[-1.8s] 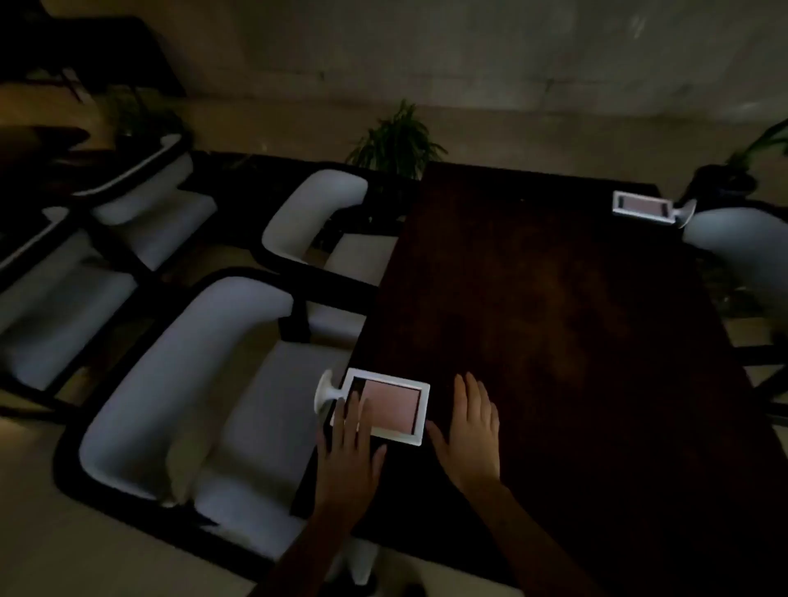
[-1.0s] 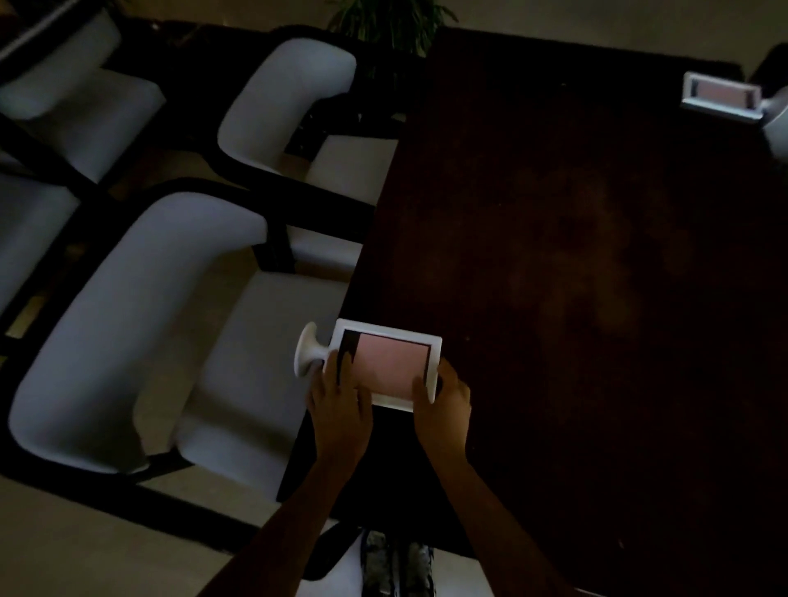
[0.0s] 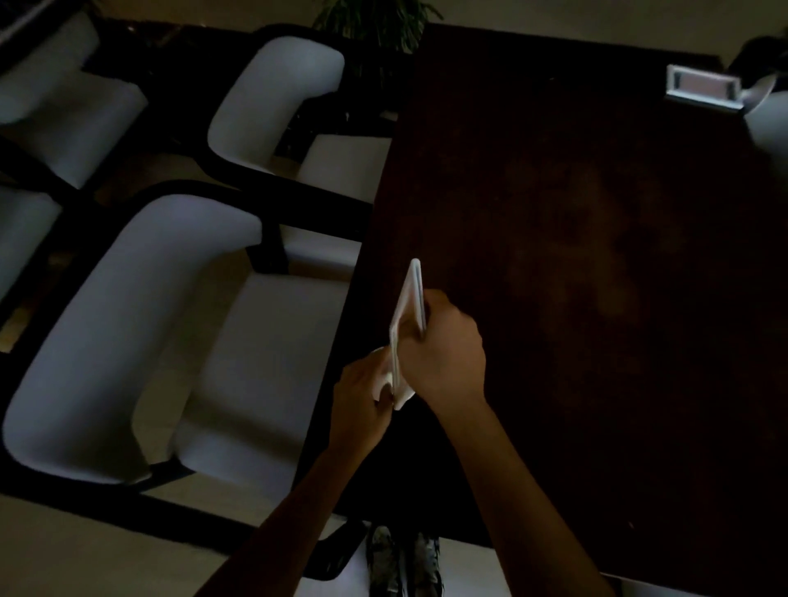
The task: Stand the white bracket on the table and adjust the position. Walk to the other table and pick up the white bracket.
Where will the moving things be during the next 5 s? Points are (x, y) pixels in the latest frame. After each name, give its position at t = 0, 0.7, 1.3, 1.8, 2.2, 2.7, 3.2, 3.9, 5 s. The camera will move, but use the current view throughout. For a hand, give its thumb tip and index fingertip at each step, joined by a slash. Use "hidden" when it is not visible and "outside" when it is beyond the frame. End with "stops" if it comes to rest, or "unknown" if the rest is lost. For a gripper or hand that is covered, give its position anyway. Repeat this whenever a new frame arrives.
white sign stand with pink card: (405, 338) (432, 348) (495, 364) (586, 382) (649, 389) (667, 391) (680, 385) stops
left hand: (392, 386)/(391, 371) (415, 393)/(419, 366) (470, 413)/(478, 381) (558, 430)/(562, 393) (614, 435)/(620, 403) (638, 441)/(644, 402) (641, 459)/(640, 411) outside unknown
right hand: (407, 316)/(409, 305) (422, 387)/(425, 363) (483, 411)/(489, 375) (565, 430)/(573, 392) (622, 435)/(634, 395) (642, 440)/(652, 399) (707, 458)/(718, 418) outside unknown

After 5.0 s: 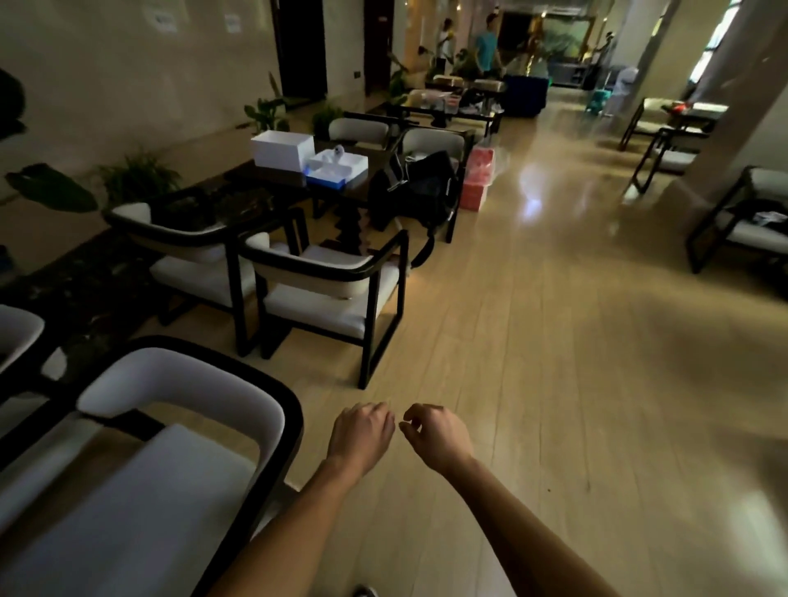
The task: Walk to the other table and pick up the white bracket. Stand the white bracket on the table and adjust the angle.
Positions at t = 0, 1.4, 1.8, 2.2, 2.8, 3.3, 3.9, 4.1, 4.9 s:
left hand: (391, 408)/(388, 416) (249, 222)/(249, 234) (180, 226)/(178, 234) (104, 222)/(104, 231) outside outside outside outside outside
right hand: (400, 418)/(402, 414) (258, 224)/(258, 230) (183, 216)/(185, 224) (108, 217)/(109, 223) outside outside outside outside outside

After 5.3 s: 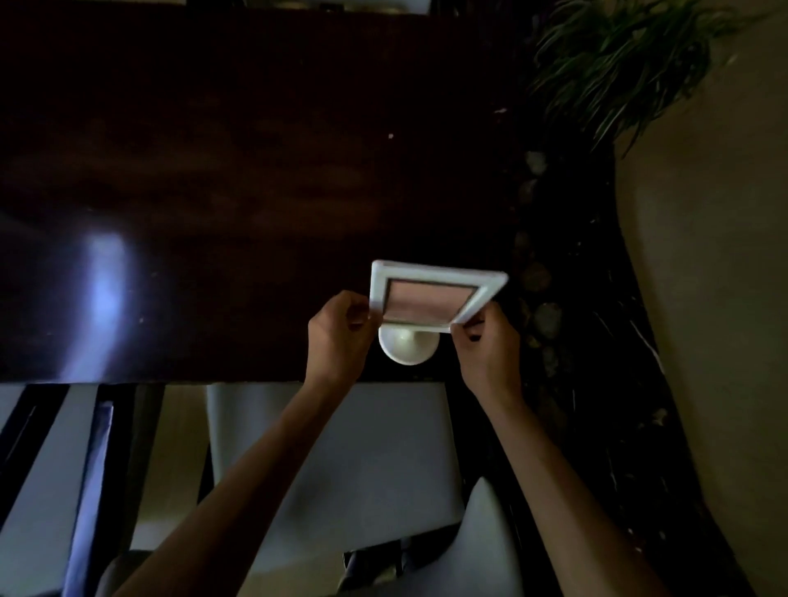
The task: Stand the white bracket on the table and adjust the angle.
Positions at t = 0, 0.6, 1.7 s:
white sign stand with pink card: (427, 303) (423, 310) (402, 164)
left hand: (375, 314)/(369, 308) (368, 369)/(377, 346) (397, 248)/(380, 213)
right hand: (455, 323)/(463, 312) (451, 366)/(453, 349) (394, 246)/(408, 208)

